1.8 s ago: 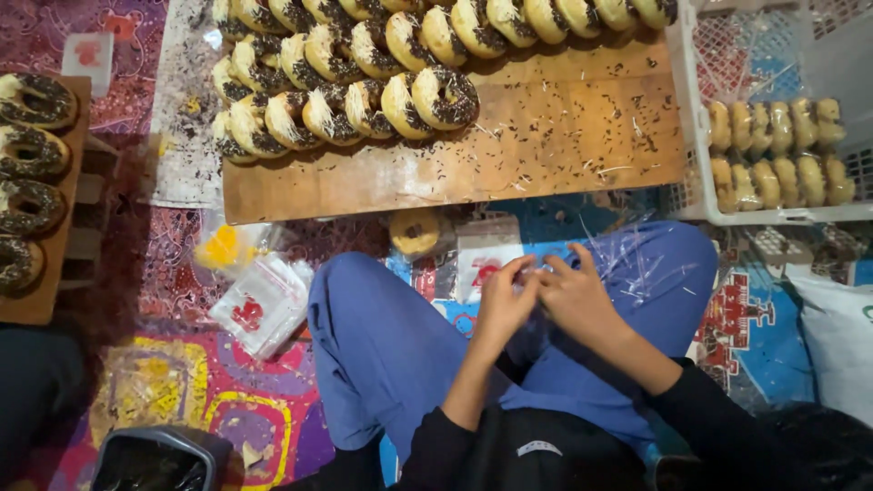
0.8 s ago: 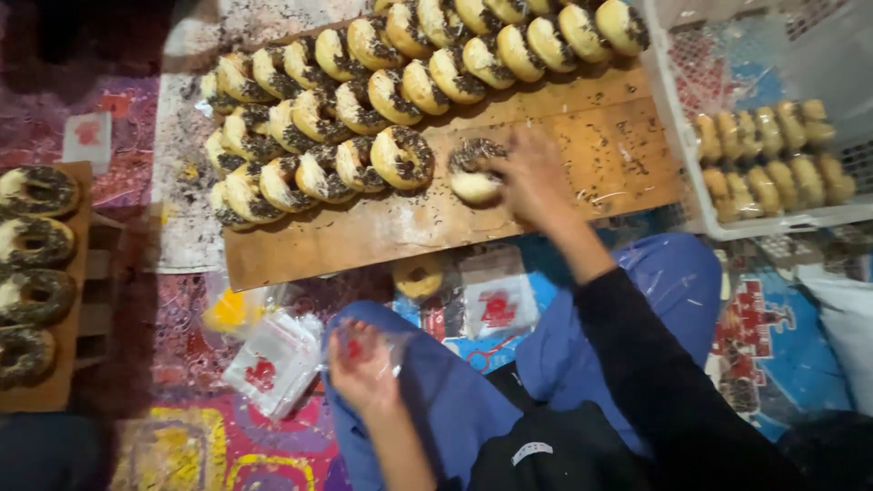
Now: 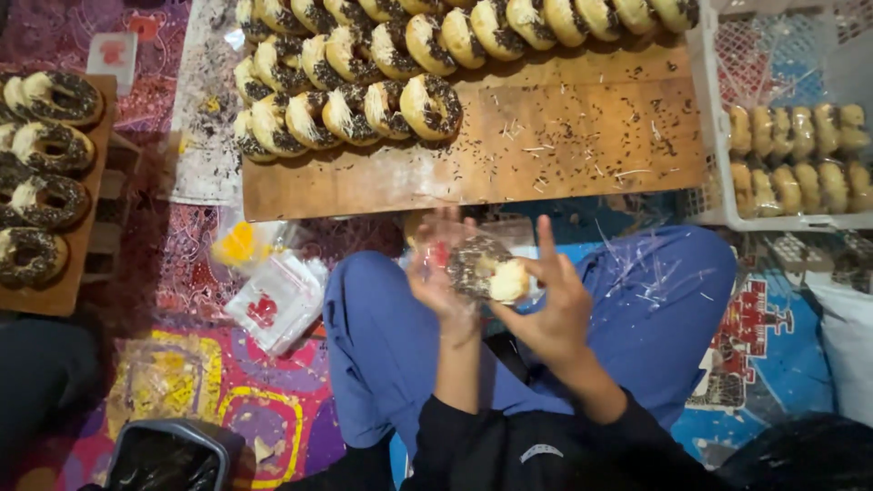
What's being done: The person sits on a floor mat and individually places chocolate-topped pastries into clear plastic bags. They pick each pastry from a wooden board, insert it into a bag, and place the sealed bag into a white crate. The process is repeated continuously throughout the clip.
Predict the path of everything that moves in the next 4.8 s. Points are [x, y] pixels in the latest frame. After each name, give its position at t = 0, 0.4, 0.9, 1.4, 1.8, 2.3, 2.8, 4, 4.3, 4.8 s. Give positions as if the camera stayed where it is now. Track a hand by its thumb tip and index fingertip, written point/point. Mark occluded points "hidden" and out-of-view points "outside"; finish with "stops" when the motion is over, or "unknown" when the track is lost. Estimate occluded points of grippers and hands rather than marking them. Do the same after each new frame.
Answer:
chocolate and cheese donut: [488, 271] [438, 263] [456, 260] [539, 357] [531, 363] [445, 273] [464, 328] [399, 325] [416, 280] [442, 241]
clear plastic bag with red logo: [443, 259] [434, 258] [451, 258] [535, 348] [532, 362] [442, 274] [463, 333] [400, 328] [417, 284] [442, 243]
stack of bagged donuts: [417, 226] [417, 226] [417, 226] [417, 226] [417, 226] [417, 226] [417, 226] [417, 226] [417, 226] [438, 228]
left hand: [418, 254]/[427, 227] [398, 262]/[397, 219] [417, 260]/[432, 231] [515, 319]/[522, 307] [511, 328]/[508, 333] [446, 301]/[424, 270] [431, 289]/[442, 293] [378, 350]/[375, 355] [398, 308]/[388, 311] [417, 229]/[388, 234]
right hand: [495, 304]/[549, 226] [484, 343]/[483, 279] [519, 301]/[499, 283] [514, 314]/[514, 284] [521, 334]/[512, 313] [481, 337]/[493, 253] [477, 317]/[466, 288] [431, 328]/[434, 315] [448, 280]/[446, 278] [461, 224]/[464, 224]

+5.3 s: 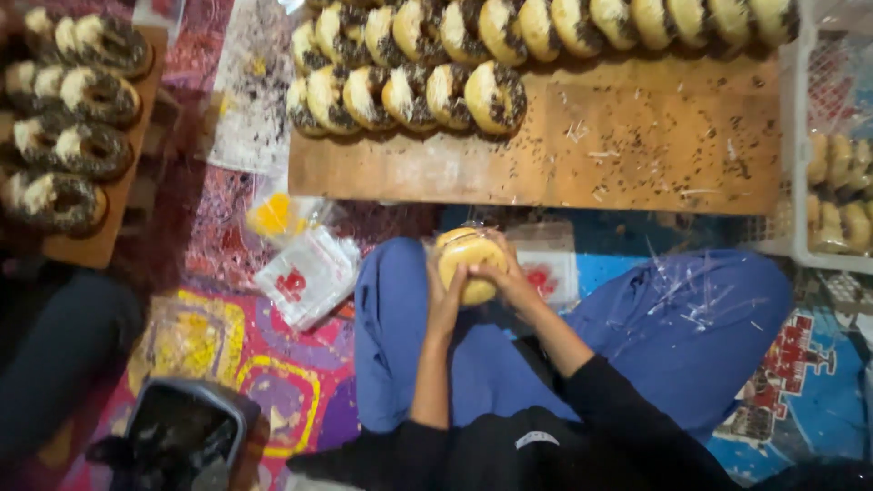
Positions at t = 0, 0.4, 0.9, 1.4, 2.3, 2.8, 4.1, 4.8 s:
chocolate and cheese donut: [472, 271] [452, 415] [489, 382] outside [809, 117] stops
clear plastic bag with red logo: [472, 271] [452, 415] [489, 382] outside [809, 117] stops
stack of bagged donuts: [467, 245] [426, 371] [481, 331] outside [829, 118] stops
left hand: [463, 265]/[444, 242] [463, 445]/[427, 364] [522, 395]/[432, 308] [564, 279]/[524, 249] [506, 312]/[511, 304] [486, 362]/[490, 352] [363, 383]/[354, 372] [310, 392]/[314, 382]
right hand: [473, 264]/[478, 230] [458, 424]/[431, 337] [509, 399]/[485, 319] outside outside [734, 383]/[837, 331] [379, 355]/[380, 349] outside/[407, 473]

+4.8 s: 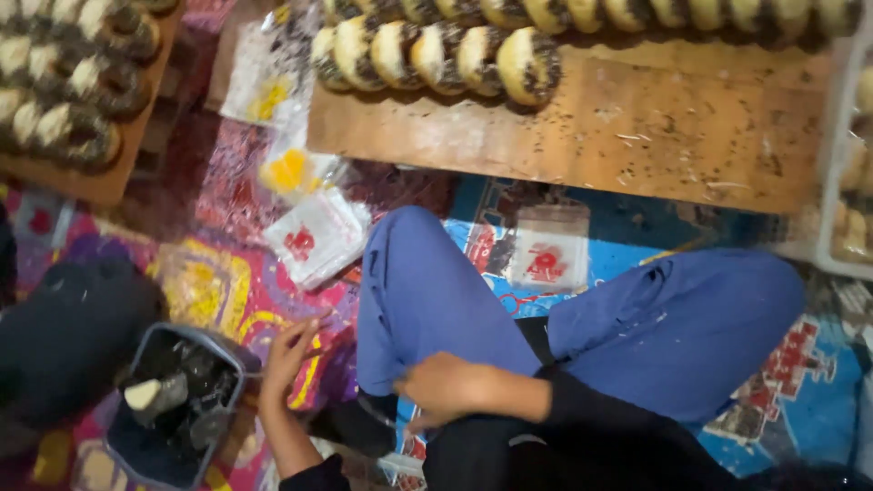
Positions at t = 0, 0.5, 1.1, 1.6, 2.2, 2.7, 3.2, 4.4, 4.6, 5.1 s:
chocolate and cheese donut: [528, 67] [528, 67] [528, 67] [528, 67] [528, 67] [547, 211] [488, 239] [498, 262] [534, 272] [476, 285]
clear plastic bag with red logo: [548, 254] [536, 252] [516, 257] [515, 225] [409, 266] [463, 223] [492, 245] [513, 272] [540, 277] [481, 291]
left hand: [310, 330]/[314, 322] [282, 316]/[305, 280] [514, 259]/[497, 234] [497, 208]/[496, 179] [367, 257]/[363, 240] [409, 218]/[430, 203] [463, 237]/[469, 197] [482, 286]/[471, 250] [503, 316]/[462, 276] [429, 266]/[433, 267]
right hand: [410, 440]/[405, 410] [554, 244]/[555, 240] [543, 276]/[543, 270] [527, 270]/[524, 212] [642, 158]/[695, 76] [555, 245]/[640, 157] [520, 290]/[523, 249] [590, 312]/[606, 259] [509, 301]/[528, 235] [510, 249]/[502, 252]

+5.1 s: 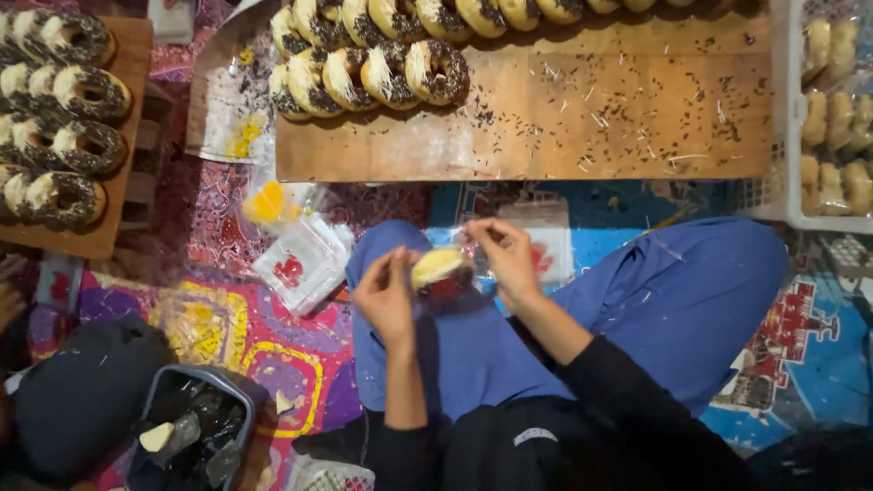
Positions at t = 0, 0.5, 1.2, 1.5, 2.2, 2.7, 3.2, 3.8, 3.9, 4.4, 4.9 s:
chocolate and cheese donut: [441, 271] [453, 250] [464, 202] stops
clear plastic bag with red logo: [441, 274] [453, 251] [464, 203] stops
chocolate and cheese donut: [436, 72] [436, 72] [436, 72] [436, 72] [436, 72] [496, 222] [479, 254] [463, 235] [454, 222] [514, 316] [534, 347]
clear plastic bag with red logo: [536, 245] [532, 253] [560, 240] [437, 220] [367, 284] [425, 237] [435, 228] [446, 229] [443, 220] [518, 311] [542, 342]
left hand: [401, 262]/[406, 263] [421, 249]/[405, 247] [591, 284]/[599, 268] [411, 218]/[415, 196] [327, 280]/[348, 264] [375, 229]/[402, 213] [396, 233]/[403, 210] [432, 233]/[445, 172] [440, 233]/[452, 174] [500, 268]/[490, 230] [517, 286]/[520, 286]
right hand: [479, 239]/[473, 243] [524, 263]/[527, 249] [554, 269]/[555, 239] [465, 268]/[451, 231] [592, 156]/[626, 73] [503, 242]/[576, 151] [488, 272]/[551, 171] [459, 263]/[503, 160] [460, 263]/[505, 167] [513, 280]/[499, 263] [522, 288]/[522, 269]

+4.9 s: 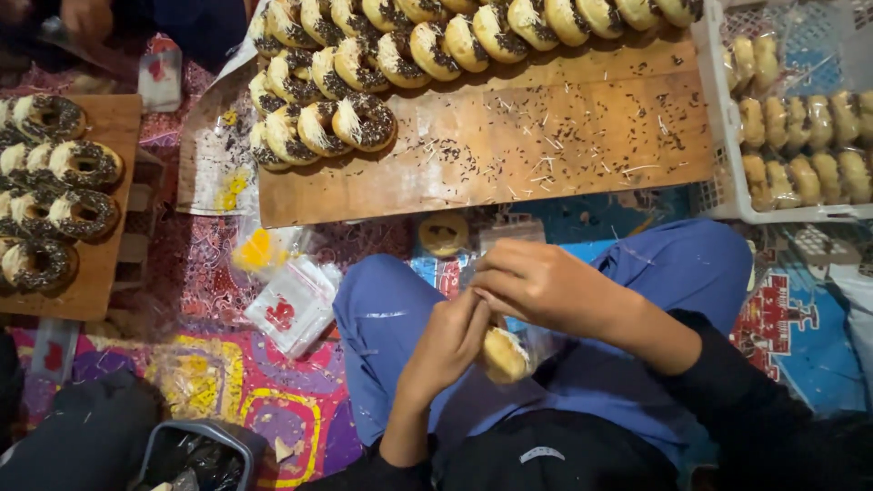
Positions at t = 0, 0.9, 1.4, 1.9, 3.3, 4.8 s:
chocolate and cheese donut: [502, 352] [459, 329] [401, 286] [437, 229] stops
clear plastic bag with red logo: [509, 346] [457, 325] [402, 286] [437, 229] [433, 235] [433, 235]
chocolate and cheese donut: [364, 123] [364, 123] [364, 123] [364, 123] [364, 123] [456, 122]
clear plastic bag with red logo: [513, 264] [513, 264] [513, 264] [511, 260] [530, 258] [362, 276]
left hand: [491, 301]/[495, 301] [428, 296]/[436, 294] [373, 315]/[378, 321] [413, 249]/[409, 258] [541, 251]/[540, 241] [334, 281]/[353, 252]
right hand: [493, 302]/[491, 283] [473, 303]/[463, 284] [437, 290]/[438, 299] [525, 255]/[524, 245] [566, 285]/[544, 256] [451, 154]/[482, 79]

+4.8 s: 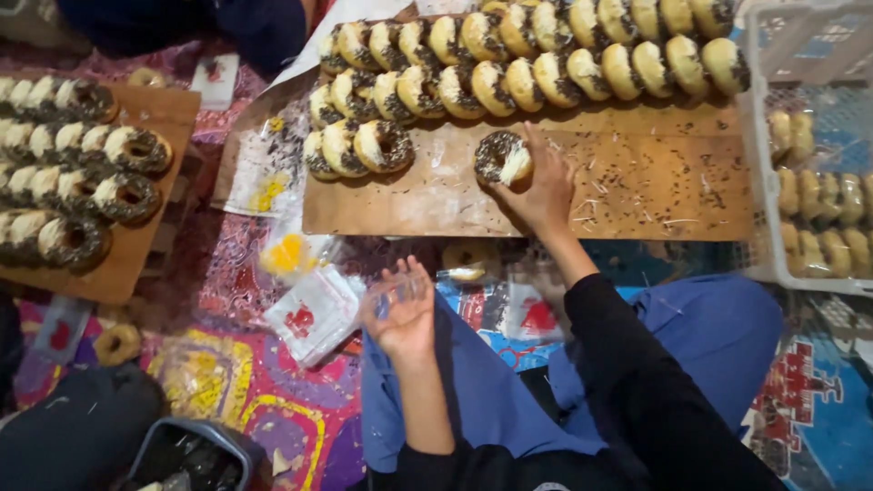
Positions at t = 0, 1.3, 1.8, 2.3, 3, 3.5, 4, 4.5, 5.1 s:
chocolate and cheese donut: [503, 160] [447, 291] [535, 364] [540, 378] [542, 382] [545, 386] [477, 264] [502, 364] [434, 323]
clear plastic bag with red logo: [396, 297] [426, 293] [538, 363] [557, 380] [567, 380] [565, 384] [490, 259] [511, 367] [438, 321]
left hand: [363, 300]/[384, 273] [435, 285]/[459, 245] [506, 325]/[510, 311] [520, 333]/[517, 338] [532, 341]/[530, 355] [539, 349]/[538, 353] [469, 309]/[458, 277] [464, 331]/[478, 334] [389, 340]/[394, 340]
right hand: [492, 188]/[532, 123] [480, 323]/[461, 302] [507, 308]/[504, 289] [536, 335]/[524, 318] [533, 347]/[538, 328] [544, 348]/[552, 330] [563, 348]/[591, 267] [508, 358]/[504, 310] [471, 312]/[466, 313]

